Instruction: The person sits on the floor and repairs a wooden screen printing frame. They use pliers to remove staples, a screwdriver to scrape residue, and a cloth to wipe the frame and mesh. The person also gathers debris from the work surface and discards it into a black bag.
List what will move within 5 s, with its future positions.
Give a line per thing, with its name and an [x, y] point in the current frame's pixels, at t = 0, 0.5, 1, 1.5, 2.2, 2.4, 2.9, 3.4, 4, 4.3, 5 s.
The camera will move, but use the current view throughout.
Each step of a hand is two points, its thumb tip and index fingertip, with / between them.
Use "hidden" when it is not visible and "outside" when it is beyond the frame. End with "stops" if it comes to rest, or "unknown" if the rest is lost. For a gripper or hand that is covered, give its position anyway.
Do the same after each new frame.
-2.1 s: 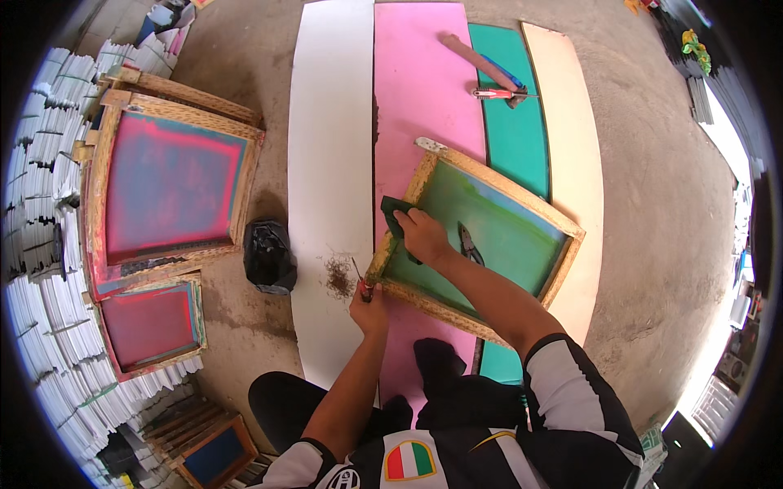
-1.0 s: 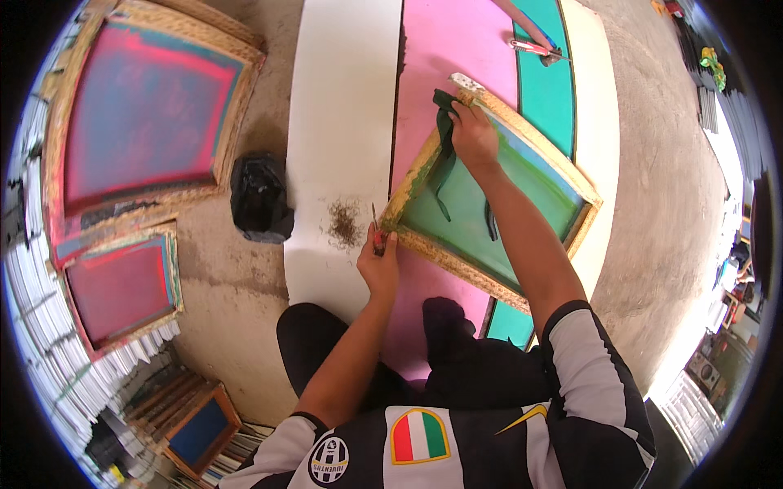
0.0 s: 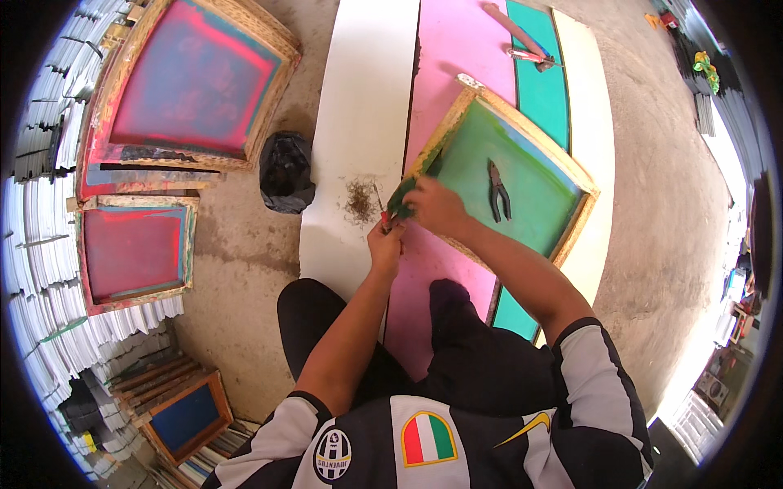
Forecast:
dark green cloth: [403, 198] [407, 198] [441, 226] [444, 226] [430, 210] [456, 226] [459, 214] [500, 258] [508, 244] [499, 224] [477, 154]
black-handled pliers: [497, 189] [497, 189] [497, 189] [497, 189] [497, 189] [497, 189] [497, 189] [497, 189] [497, 189] [499, 191] [479, 132]
red-handled screwdriver: [384, 216] [379, 212] [384, 205] [388, 207] [387, 209] [387, 209] [423, 231] [426, 234] [423, 227] [409, 214] [404, 139]
left hand: [403, 226]/[396, 212] [392, 221]/[384, 206] [394, 207]/[383, 198] [396, 213]/[386, 197] [396, 215]/[386, 196] [396, 214]/[388, 198] [413, 236]/[413, 214] [416, 239]/[414, 215] [421, 233]/[415, 218] [416, 217]/[410, 214] [411, 148]/[399, 146]
right hand: [416, 206]/[409, 197] [419, 212]/[408, 196] [453, 243]/[443, 226] [453, 248]/[449, 232] [430, 229]/[425, 211] [459, 250]/[455, 232] [443, 238]/[442, 223] [491, 271]/[495, 260] [513, 260]/[513, 246] [490, 209]/[504, 210] [468, 147]/[484, 149]

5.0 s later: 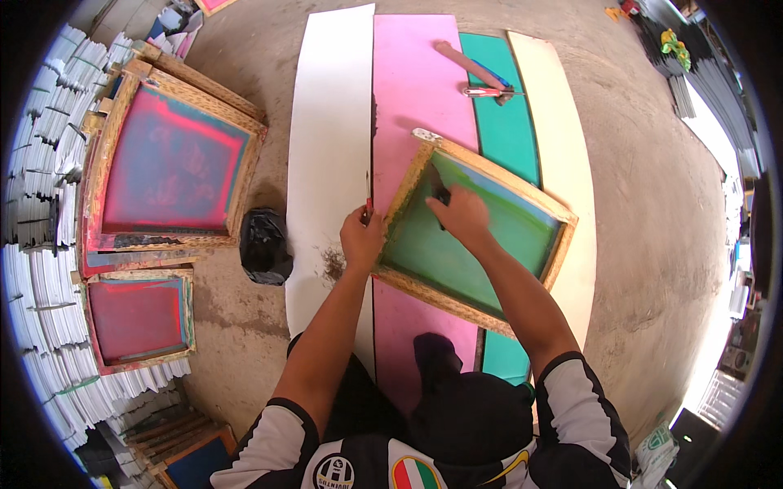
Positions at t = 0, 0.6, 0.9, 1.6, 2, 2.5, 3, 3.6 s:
dark green cloth: [443, 208] [397, 194] [450, 184] hidden hidden [481, 177] stops
black-handled pliers: [439, 188] [388, 140] [390, 148] stops
red-handled screwdriver: [368, 205] [353, 160] [358, 170] stops
left hand: [378, 211]/[369, 209] [362, 173]/[350, 166] [346, 204]/[336, 194] [352, 284]/[341, 270] [381, 293]/[377, 277] [366, 290]/[338, 287] [378, 280]/[346, 282] [303, 263]/[301, 258]
right hand: [433, 203]/[451, 200] [387, 150]/[400, 151] [445, 155]/[458, 160] [392, 249]/[383, 220] [346, 276]/[358, 246] [391, 308]/[403, 276] [406, 304]/[414, 277] [365, 342]/[349, 317]

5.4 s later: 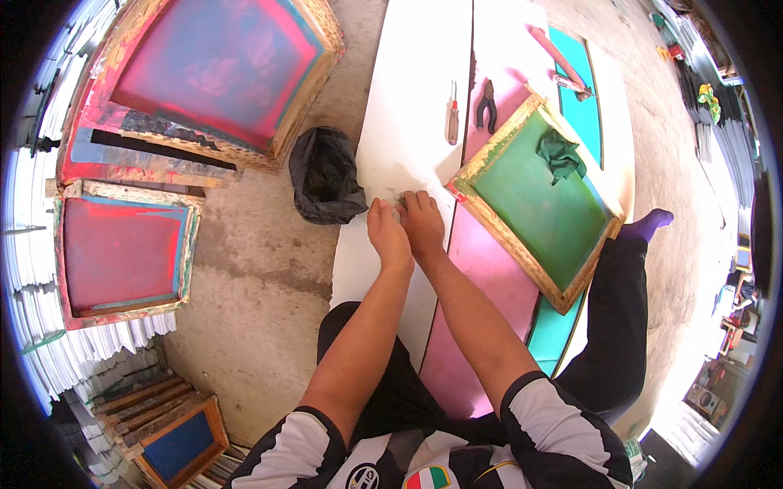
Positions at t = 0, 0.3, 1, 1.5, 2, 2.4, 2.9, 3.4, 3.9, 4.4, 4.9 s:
pile of rusty staples and debris: [399, 205] [402, 201] [322, 171] [315, 195] [345, 201] [370, 206] [399, 212] [407, 209] stops
left hand: [381, 201]/[383, 197] [356, 205]/[367, 209] [351, 219]/[360, 216] [340, 220]/[353, 207] [357, 213]/[356, 208] [367, 219]/[358, 213] [387, 208]/[377, 201] [385, 199]/[366, 196] [379, 197]/[365, 196] [373, 196]/[364, 193] [364, 196]/[362, 192]
right hand: [399, 209]/[408, 196] [405, 202]/[411, 196] [324, 170]/[336, 171] [326, 192]/[326, 183] [392, 184]/[386, 165] [390, 214]/[392, 190] [399, 221]/[410, 195] [405, 233]/[429, 202] [406, 256]/[433, 227] [385, 282]/[393, 246] [379, 251]/[382, 218]

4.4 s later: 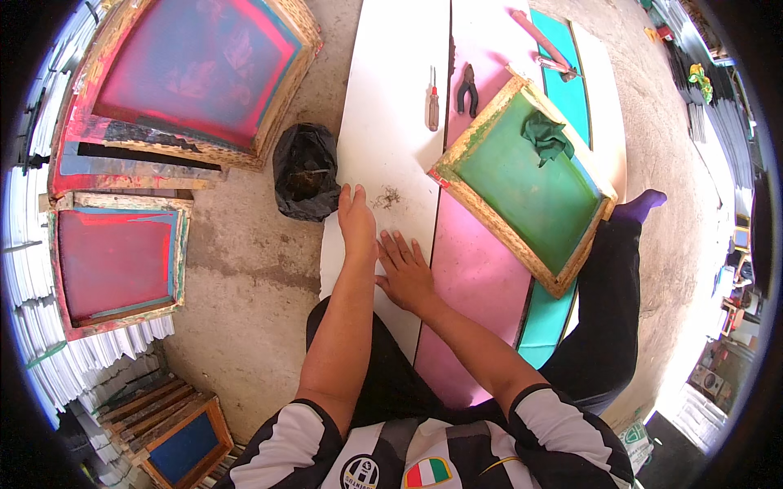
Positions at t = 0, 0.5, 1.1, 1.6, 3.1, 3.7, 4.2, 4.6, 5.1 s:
pile of rusty staples and debris: [388, 197] [390, 195] [392, 195] [391, 192] [308, 190] [399, 197] stops
left hand: [356, 187]/[348, 185] [346, 188]/[346, 184] [353, 187]/[353, 182] [353, 186]/[355, 183] [339, 201]/[338, 197] [353, 193]/[356, 192] stops
right hand: [374, 273]/[379, 237] [366, 242]/[368, 209] [384, 233]/[388, 205] [385, 199]/[395, 185] [317, 183]/[317, 184] [399, 229]/[423, 197] [389, 244]/[404, 209] [396, 219]/[405, 189] [399, 199]/[401, 192]

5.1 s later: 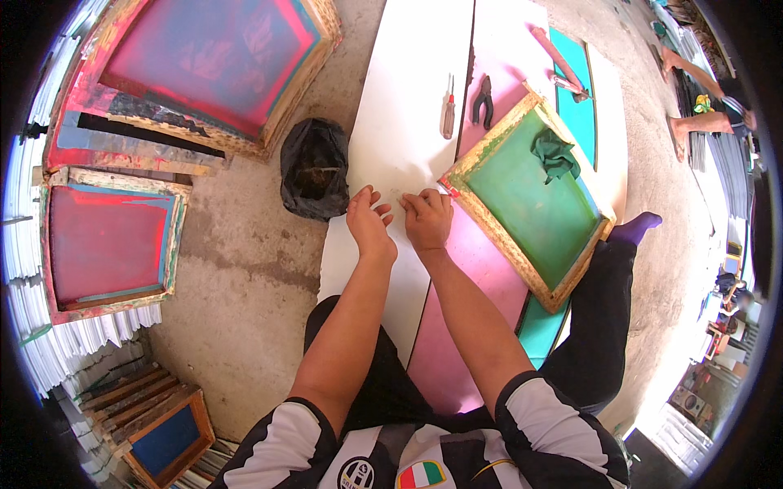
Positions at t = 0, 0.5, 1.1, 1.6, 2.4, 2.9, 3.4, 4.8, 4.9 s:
dark green cloth: [554, 155] [554, 155] [554, 155] [554, 155] [554, 155] [554, 155] [554, 155] [564, 147] [577, 143]
pile of rusty staples and debris: [405, 199] [409, 194] [321, 181] [409, 199] [407, 198] [381, 182] hidden hidden hidden
left hand: [366, 190]/[370, 187] [363, 191]/[367, 189] [344, 195]/[351, 190] [346, 200]/[353, 196] [346, 197]/[354, 195] [349, 195]/[359, 191] [383, 185]/[391, 187] [466, 223]/[432, 197] [469, 219]/[430, 192]
right hand: [405, 203]/[407, 196] [407, 193]/[414, 193] [328, 177]/[330, 176] [405, 234]/[424, 206] [409, 201]/[413, 199] [379, 185]/[388, 183] [401, 180]/[404, 162] [567, 150]/[579, 139] [579, 145]/[591, 136]

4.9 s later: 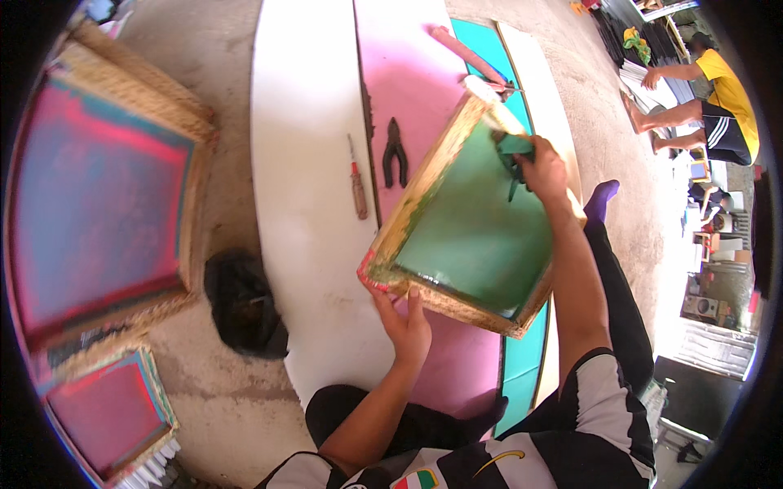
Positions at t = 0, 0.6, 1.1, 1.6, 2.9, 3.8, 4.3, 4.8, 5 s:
wooden frame with green mesh: [472, 220] [458, 235] [404, 250] [412, 228] [404, 343] [446, 383] [375, 327] [264, 347] [262, 347]
dark green cloth: [514, 154] [653, 175] [535, 209] [456, 276] [494, 255] [415, 369] [403, 285] [387, 314] [387, 314]
red-handled screwdriver: [357, 182] [357, 182] [357, 182] [357, 182] [357, 182] [357, 182] [357, 182] [357, 182] [350, 160]
right hand: [517, 155]/[528, 138] [633, 150]/[634, 153] [538, 202]/[554, 169] [467, 252]/[460, 242] [512, 233]/[519, 203] [492, 356]/[525, 335] [437, 246]/[443, 231] [358, 181]/[365, 171] [348, 173]/[354, 166]

